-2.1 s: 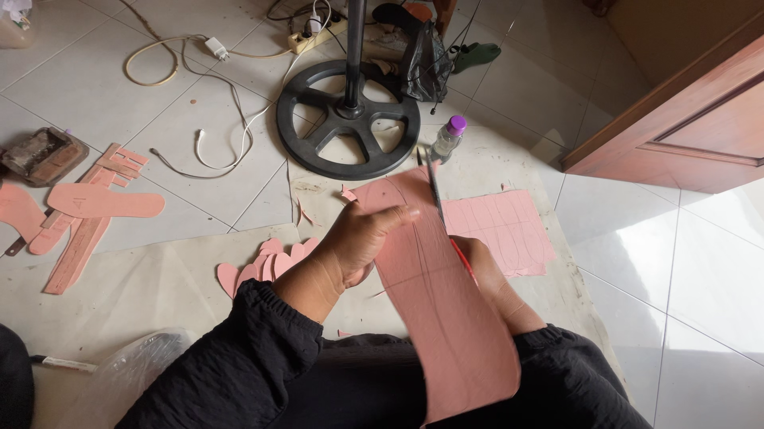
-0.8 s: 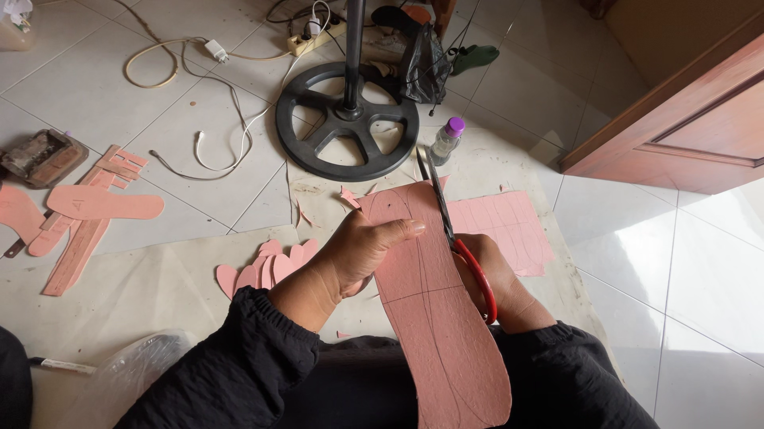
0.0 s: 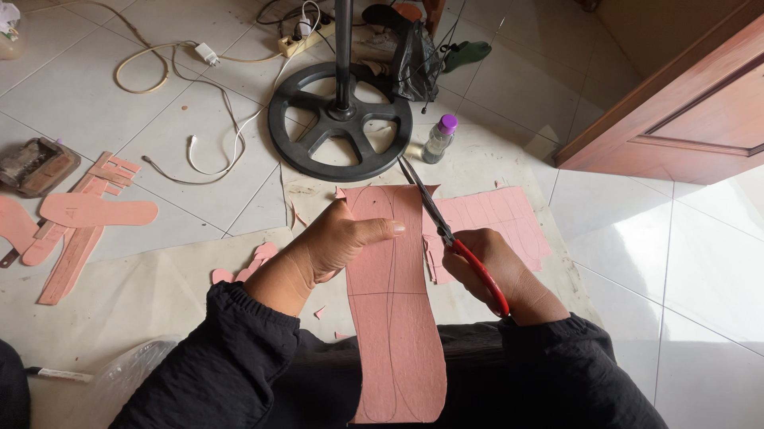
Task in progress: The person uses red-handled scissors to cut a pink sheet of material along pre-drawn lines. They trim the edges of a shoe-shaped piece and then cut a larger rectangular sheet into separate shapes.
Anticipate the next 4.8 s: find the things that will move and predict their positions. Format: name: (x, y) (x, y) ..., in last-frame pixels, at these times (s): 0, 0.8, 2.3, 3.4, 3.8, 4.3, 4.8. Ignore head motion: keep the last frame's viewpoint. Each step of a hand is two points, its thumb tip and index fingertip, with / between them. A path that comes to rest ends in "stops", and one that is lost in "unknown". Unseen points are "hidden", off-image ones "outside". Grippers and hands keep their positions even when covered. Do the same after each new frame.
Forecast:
red-handled scissors: (449, 238) (447, 238) (518, 191) (400, 207) (407, 204) (417, 205) (425, 207)
long curved pink sheet with traced insole outlines: (390, 298) (387, 306) (433, 119) (301, 108) (289, 138) (300, 166) (303, 156)
left hand: (396, 228)/(381, 208) (401, 238)/(388, 246) (438, 248)/(428, 224) (371, 153)/(368, 143) (380, 165)/(382, 156) (399, 172)/(404, 163) (399, 170)/(407, 161)
right hand: (448, 258)/(463, 274) (444, 262)/(452, 273) (486, 188)/(480, 189) (376, 231)/(383, 233) (384, 225)/(385, 225) (403, 219)/(393, 218) (415, 223)/(414, 231)

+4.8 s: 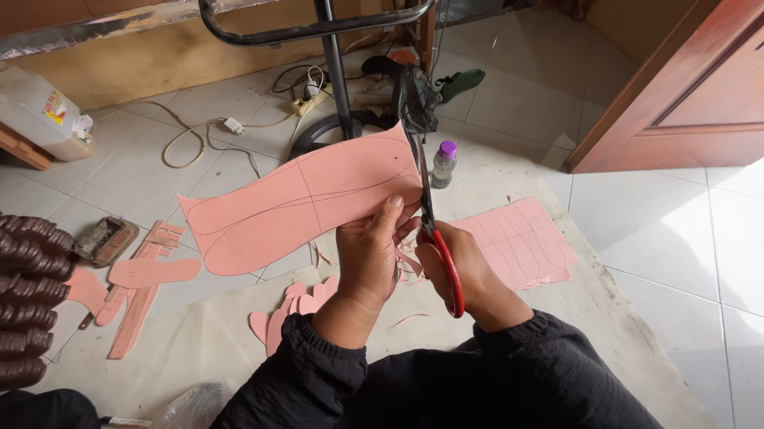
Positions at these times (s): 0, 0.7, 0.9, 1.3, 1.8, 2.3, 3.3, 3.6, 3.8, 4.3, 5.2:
red-handled scissors: (430, 229) (461, 229) (461, 227) (460, 230) (469, 232) (473, 239) (448, 255) (445, 243) (442, 246) (452, 248) (452, 251)
long curved pink sheet with traced insole outlines: (309, 199) (332, 178) (332, 180) (329, 179) (340, 170) (349, 173) (333, 163) (349, 141) (349, 142) (366, 146) (368, 146)
left hand: (395, 198)/(402, 189) (419, 196)/(433, 188) (418, 196)/(432, 187) (414, 197)/(427, 189) (422, 204)/(437, 196) (429, 213)/(444, 204) (394, 227)/(410, 215) (394, 202)/(401, 198) (394, 202)/(400, 196) (408, 206)/(411, 206) (400, 213)/(405, 209)
right hand: (422, 245)/(423, 253) (450, 247)/(451, 256) (451, 247)/(452, 256) (449, 250)/(454, 260) (460, 254)/(463, 258) (465, 258)/(466, 263) (438, 266)/(452, 284) (440, 262)/(445, 271) (439, 267)/(444, 274) (446, 269)/(450, 273) (452, 273)/(458, 280)

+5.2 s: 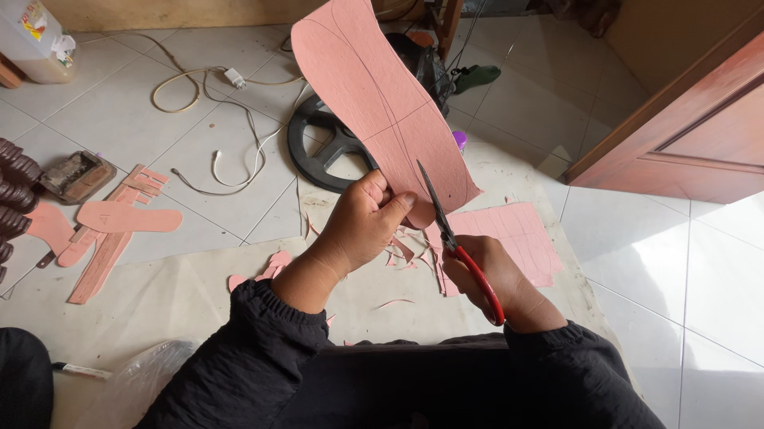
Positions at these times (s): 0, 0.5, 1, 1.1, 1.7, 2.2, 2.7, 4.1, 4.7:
red-handled scissors: (451, 243) (449, 246) (439, 248) (439, 247) (438, 253) (433, 252) (430, 250) (449, 249) (439, 255)
long curved pink sheet with traced insole outlines: (388, 120) (393, 122) (401, 133) (397, 132) (394, 144) (388, 139) (387, 140) (403, 146) (394, 157)
left hand: (409, 195)/(414, 193) (410, 198)/(416, 194) (415, 209)/(425, 208) (408, 199)/(417, 207) (398, 187)/(408, 202) (394, 185)/(402, 200) (393, 186)/(405, 195) (409, 194)/(418, 201) (388, 182)/(395, 187)
right hand: (448, 264)/(453, 272) (448, 266)/(454, 277) (435, 269)/(438, 281) (434, 268)/(437, 280) (437, 274)/(441, 290) (433, 273)/(439, 287) (427, 273)/(433, 287) (443, 268)/(449, 283) (428, 276)/(437, 288)

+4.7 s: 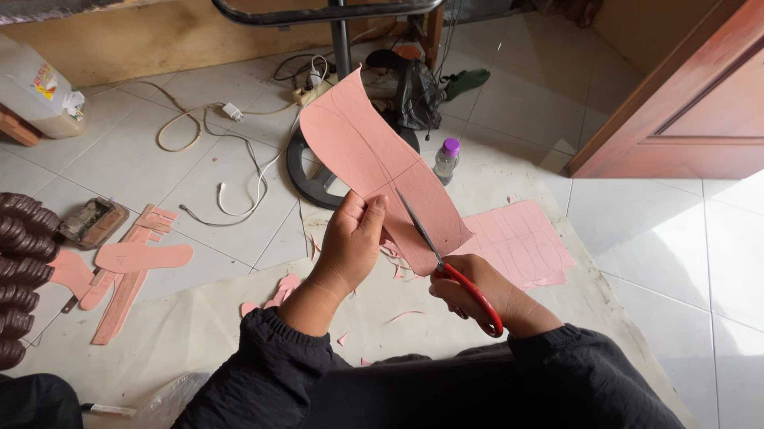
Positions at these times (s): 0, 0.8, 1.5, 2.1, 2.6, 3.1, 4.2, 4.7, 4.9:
long curved pink sheet with traced insole outlines: (386, 172) (388, 171) (386, 172) (386, 177) (391, 178) (392, 180) (349, 160) (343, 156) (355, 166)
left hand: (382, 197)/(390, 201) (390, 198)/(396, 197) (386, 199)/(393, 200) (385, 202)/(395, 199) (392, 209)/(402, 200) (390, 207)/(400, 200) (351, 183)/(358, 178) (343, 183)/(351, 180) (352, 189)/(361, 189)
right hand: (433, 286)/(443, 297) (440, 284)/(457, 301) (443, 284)/(449, 296) (435, 287)/(448, 305) (441, 285)/(461, 307) (439, 288)/(458, 307) (436, 291)/(446, 298) (441, 285)/(468, 312) (441, 289)/(469, 316)

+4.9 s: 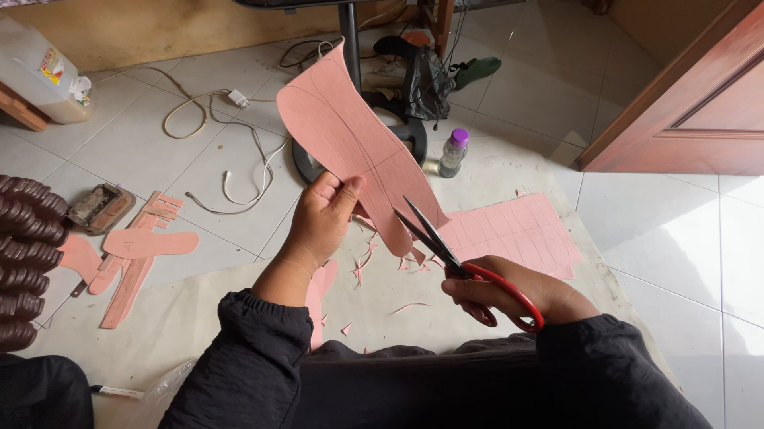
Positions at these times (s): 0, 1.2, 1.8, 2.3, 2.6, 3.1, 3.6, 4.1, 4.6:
red-handled scissors: (457, 266) (451, 267) (446, 263) (444, 262) (444, 262) (450, 246) (519, 205) (490, 217) (497, 207)
long curved pink sheet with traced insole outlines: (362, 155) (336, 140) (386, 164) (395, 171) (388, 171) (325, 147) (404, 183) (411, 181) (378, 163)
left hand: (358, 178)/(367, 179) (329, 164)/(342, 167) (376, 187)/(385, 190) (389, 197)/(395, 198) (381, 195)/(390, 200) (324, 173)/(332, 167) (394, 204)/(409, 202) (404, 211)/(419, 208) (410, 214)/(419, 203)
right hand: (446, 282)/(474, 309) (441, 278)/(468, 313) (430, 277)/(454, 313) (433, 287)/(439, 302) (436, 293)/(435, 297) (435, 255)/(449, 279) (490, 210)/(477, 218) (460, 247)/(460, 248) (462, 224)/(454, 224)

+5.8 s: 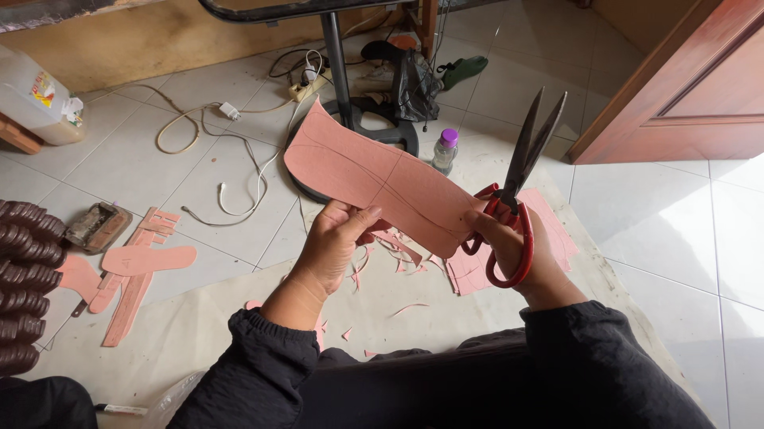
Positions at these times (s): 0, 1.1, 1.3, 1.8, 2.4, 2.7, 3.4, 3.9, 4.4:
red-handled scissors: (506, 199) (564, 169) (578, 166) (454, 247) (452, 260) (453, 265) (448, 264) (447, 258) (442, 258)
long curved pink sheet with traced insole outlines: (382, 182) (470, 251) (371, 148) (366, 113) (415, 129) (420, 133) (418, 135) (412, 124) (404, 122)
left hand: (374, 209)/(380, 203) (410, 286)/(420, 278) (378, 213)/(379, 211) (393, 205)/(390, 185) (400, 228)/(403, 213) (400, 233)/(406, 216) (397, 230)/(384, 206) (393, 225)/(381, 202) (389, 221)/(379, 202)
right hand: (473, 215)/(467, 220) (531, 173)/(540, 170) (535, 179)/(544, 185) (432, 273)/(440, 269) (434, 291)/(448, 284) (432, 297)/(443, 286) (432, 277)/(459, 299) (431, 275)/(451, 292) (437, 279)/(443, 291)

